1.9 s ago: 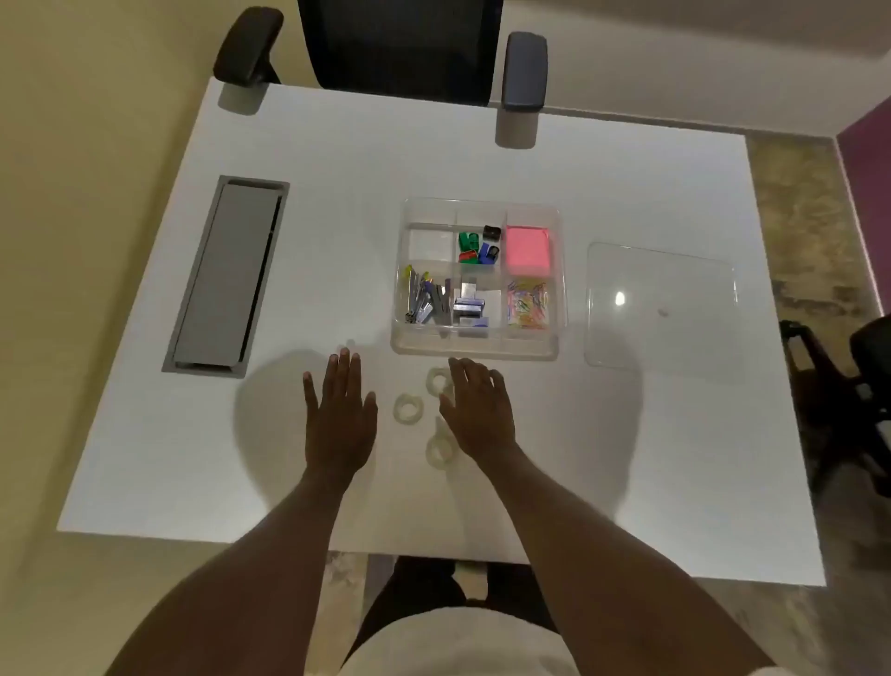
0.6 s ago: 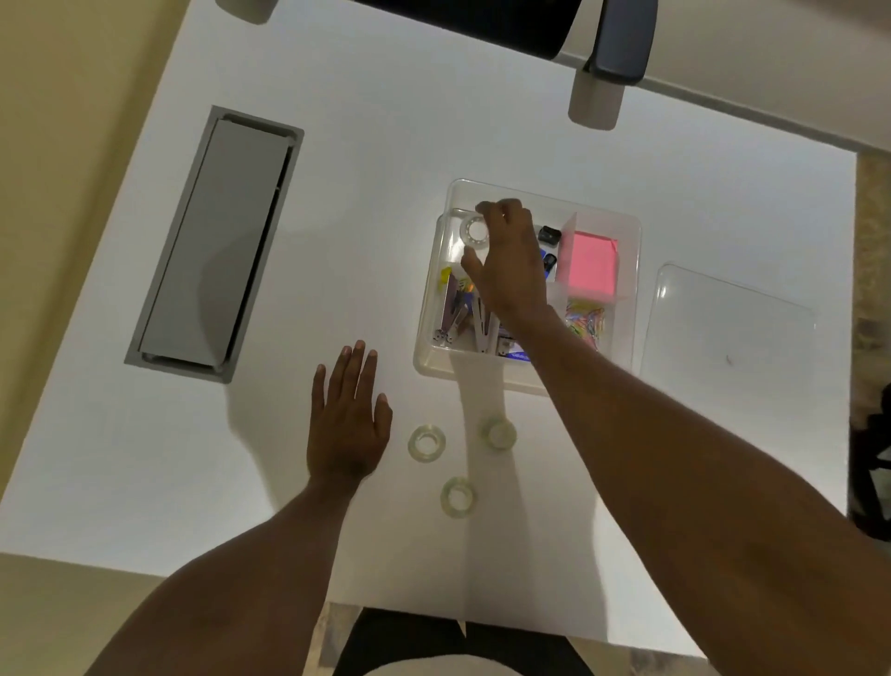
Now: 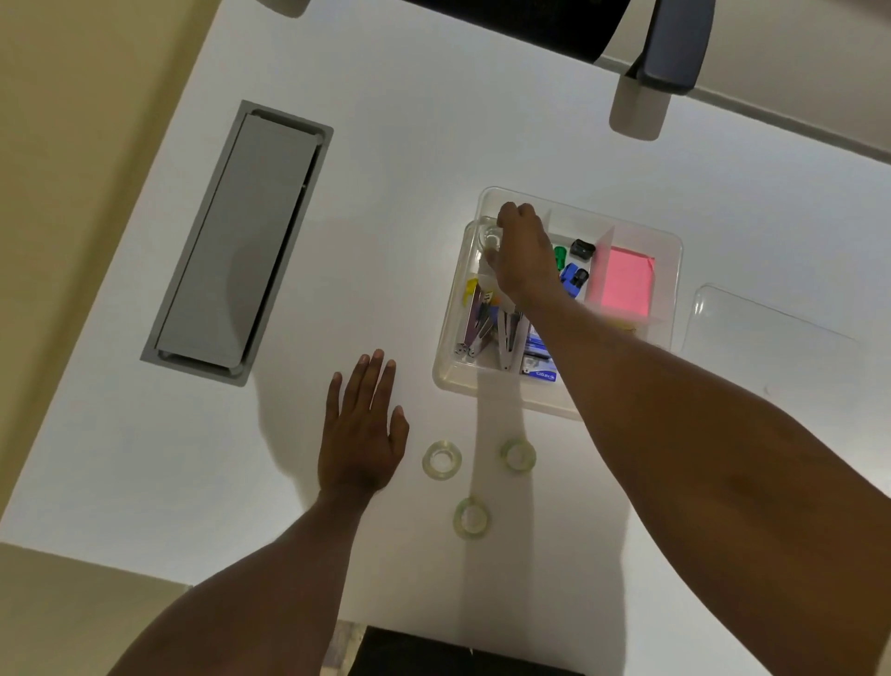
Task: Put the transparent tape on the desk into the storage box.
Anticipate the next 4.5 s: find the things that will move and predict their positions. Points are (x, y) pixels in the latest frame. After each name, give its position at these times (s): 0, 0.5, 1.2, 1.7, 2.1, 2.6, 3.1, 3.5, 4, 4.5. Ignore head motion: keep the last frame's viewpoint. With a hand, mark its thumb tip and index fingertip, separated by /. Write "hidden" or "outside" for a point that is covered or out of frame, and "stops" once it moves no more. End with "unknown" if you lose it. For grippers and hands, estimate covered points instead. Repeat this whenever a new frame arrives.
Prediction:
transparent tape roll: (518, 454) (518, 454) (518, 454) (510, 454) (526, 321) (513, 232) (509, 240) stops
right hand: (498, 252)/(502, 228) (484, 336)/(490, 328) (503, 488)/(538, 460) (495, 466)/(526, 446) (514, 345)/(540, 313) (517, 253)/(526, 226) (537, 256)/(531, 237) (495, 297)/(501, 291) (469, 483)/(490, 464) (459, 544)/(485, 511)

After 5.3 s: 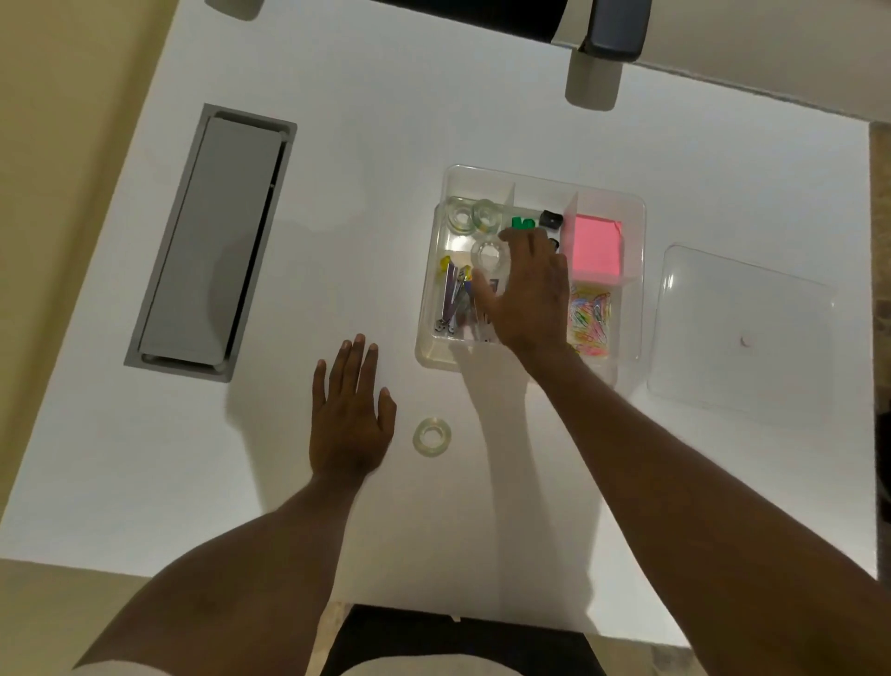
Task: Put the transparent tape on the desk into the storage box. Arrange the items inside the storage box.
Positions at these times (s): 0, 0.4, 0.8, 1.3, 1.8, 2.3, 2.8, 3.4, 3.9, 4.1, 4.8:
transparent tape roll: (489, 256) (465, 235) stops
transparent tape roll: (432, 436) (432, 436) (432, 436) (432, 436) (431, 434) (428, 436) (490, 280) (485, 231) stops
left hand: (381, 391)/(366, 346) (381, 389)/(367, 345) (381, 387)/(368, 345) (382, 387)/(368, 347) (387, 387)/(371, 346) (387, 388)/(371, 347) (382, 390)/(368, 346) (382, 388)/(368, 345) (384, 388)/(369, 346) (383, 389)/(369, 346) (421, 324)/(405, 294)
right hand: (478, 272)/(504, 245) (480, 238)/(478, 197) (477, 244)/(463, 203) (465, 304)/(465, 290) (416, 446)/(440, 407) (413, 456)/(435, 416) (473, 300)/(495, 264) (487, 241)/(495, 210) (499, 241)/(499, 215) (501, 264)/(500, 234) (544, 306)/(541, 260)

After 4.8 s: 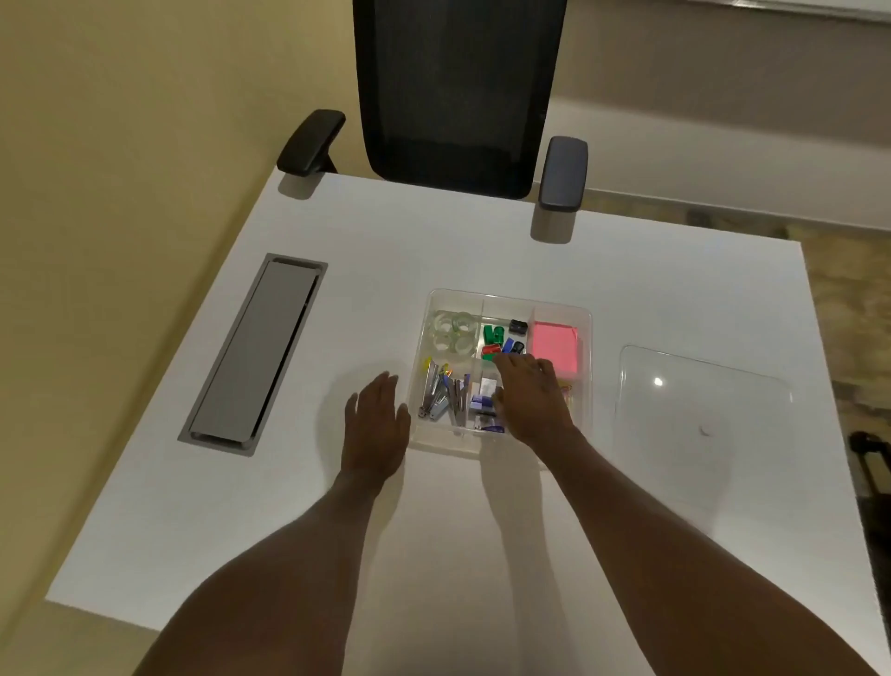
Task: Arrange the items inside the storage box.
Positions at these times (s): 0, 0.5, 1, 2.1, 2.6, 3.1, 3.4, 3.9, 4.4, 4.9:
transparent tape roll: (443, 322) (443, 322) (444, 325) (465, 331) (463, 326) stops
left hand: (399, 408)/(391, 385) (430, 337)/(430, 315) (444, 331)/(436, 313) (447, 340)/(447, 321) (428, 333)/(436, 315) (445, 339)/(446, 333) (441, 339)/(439, 342) (448, 339)/(441, 346) (459, 343)/(439, 344) (450, 341)/(445, 344)
right hand: (498, 395)/(495, 359) (465, 349)/(467, 330) (459, 341)/(463, 327) (451, 371)/(463, 339) (474, 349)/(468, 328) (460, 338)/(466, 335) (459, 339)/(462, 344) (467, 370)/(468, 349) (463, 363)/(469, 330) (460, 367)/(471, 335)

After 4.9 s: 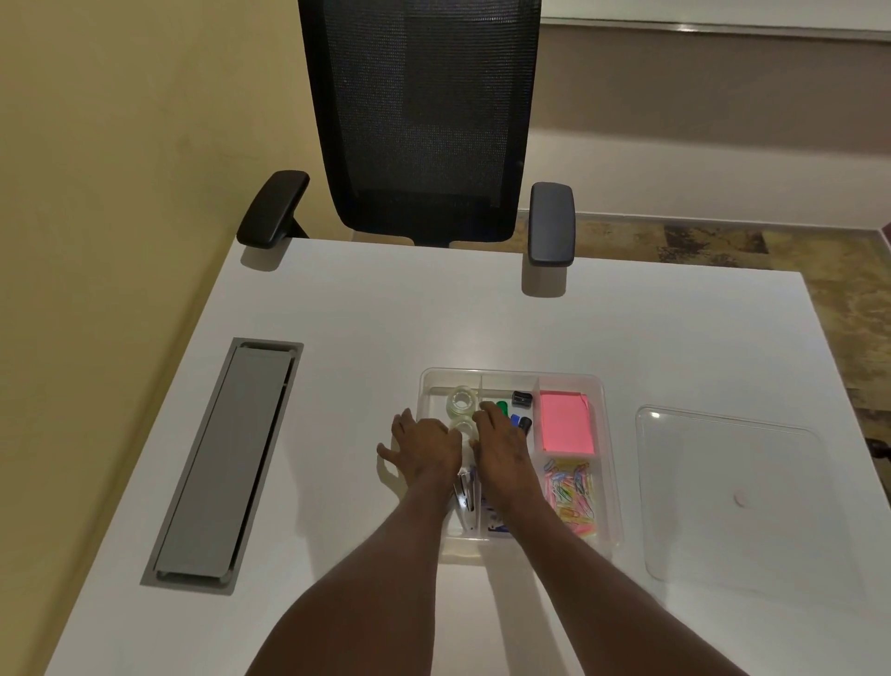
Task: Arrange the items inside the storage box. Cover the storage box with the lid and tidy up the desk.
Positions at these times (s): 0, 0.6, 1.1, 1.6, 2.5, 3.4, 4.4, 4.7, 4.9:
clear plastic lid: (741, 498) (741, 498) (741, 498) (741, 498) (741, 498) (761, 525) (588, 397) (553, 423) (540, 446)
left hand: (450, 428)/(444, 428) (450, 424)/(444, 397) (429, 462)/(434, 430) (475, 537)/(472, 509) (681, 526)/(660, 480) (661, 483)/(646, 463) (438, 401)/(438, 387) (402, 424)/(411, 413) (412, 444)/(404, 430)
right hand: (464, 456)/(472, 417) (469, 449)/(476, 411) (488, 488)/(490, 448) (550, 580)/(564, 547) (813, 531)/(831, 502) (881, 525)/(877, 518) (766, 422)/(749, 412) (741, 403)/(728, 406) (677, 438)/(701, 421)

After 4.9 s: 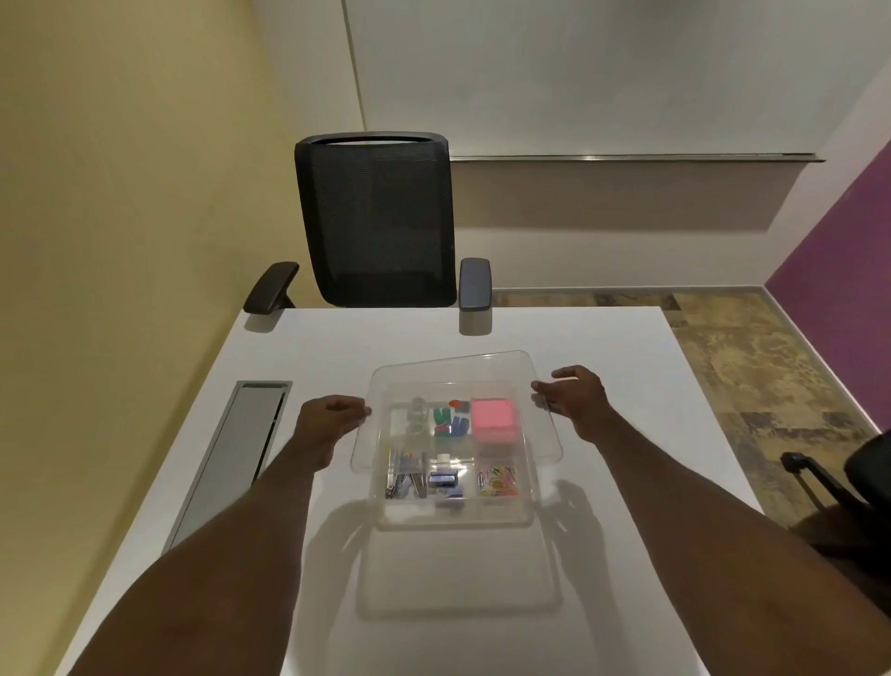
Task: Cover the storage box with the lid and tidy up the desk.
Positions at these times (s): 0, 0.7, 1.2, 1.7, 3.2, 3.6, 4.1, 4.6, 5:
clear plastic lid: (455, 407) (455, 440) (453, 438) (452, 436) (463, 460) (464, 459) (463, 468) stops
left hand: (369, 411)/(363, 406) (381, 441)/(378, 439) (380, 440)/(377, 438) (382, 437)/(377, 436) (434, 450)/(405, 399) (467, 460)/(458, 411) (476, 503)/(472, 432) (475, 494)/(463, 446) (424, 525)/(400, 486)
right hand: (535, 385)/(553, 378) (525, 430)/(526, 431) (521, 428)/(522, 428) (520, 426)/(522, 427) (489, 440)/(517, 399) (492, 443)/(519, 398) (526, 519)/(534, 485) (532, 539)/(542, 498) (530, 541)/(540, 496)

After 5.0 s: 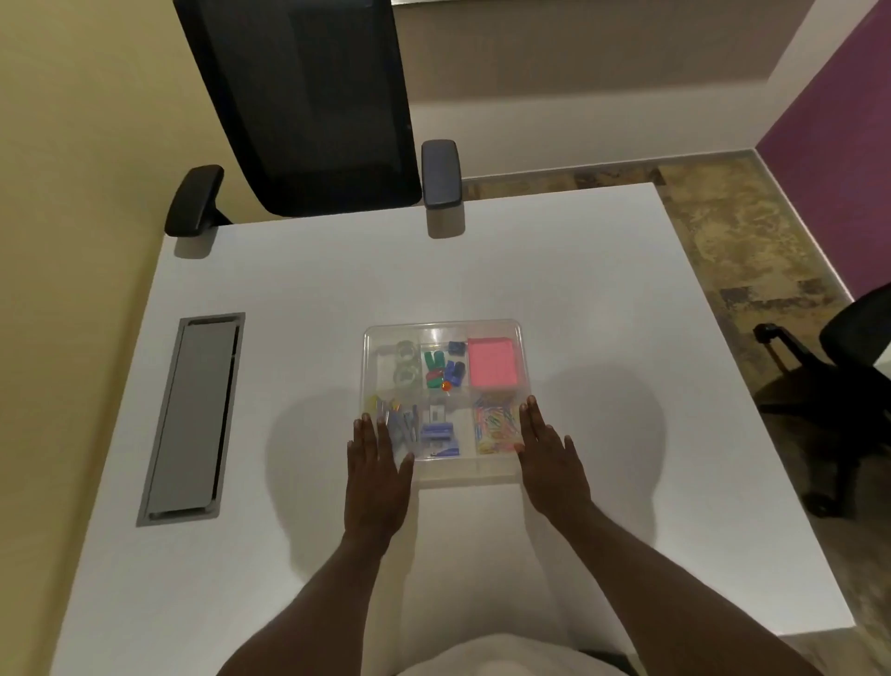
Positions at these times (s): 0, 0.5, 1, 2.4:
clear plastic lid: (445, 389) (442, 393) (444, 392) (439, 338)
left hand: (411, 453)/(380, 416) (407, 461)/(375, 427) (450, 465)/(429, 410) (439, 407)/(422, 363)
right hand: (521, 452)/(529, 408) (525, 443)/(526, 407) (449, 480)/(453, 423) (445, 417)/(448, 381)

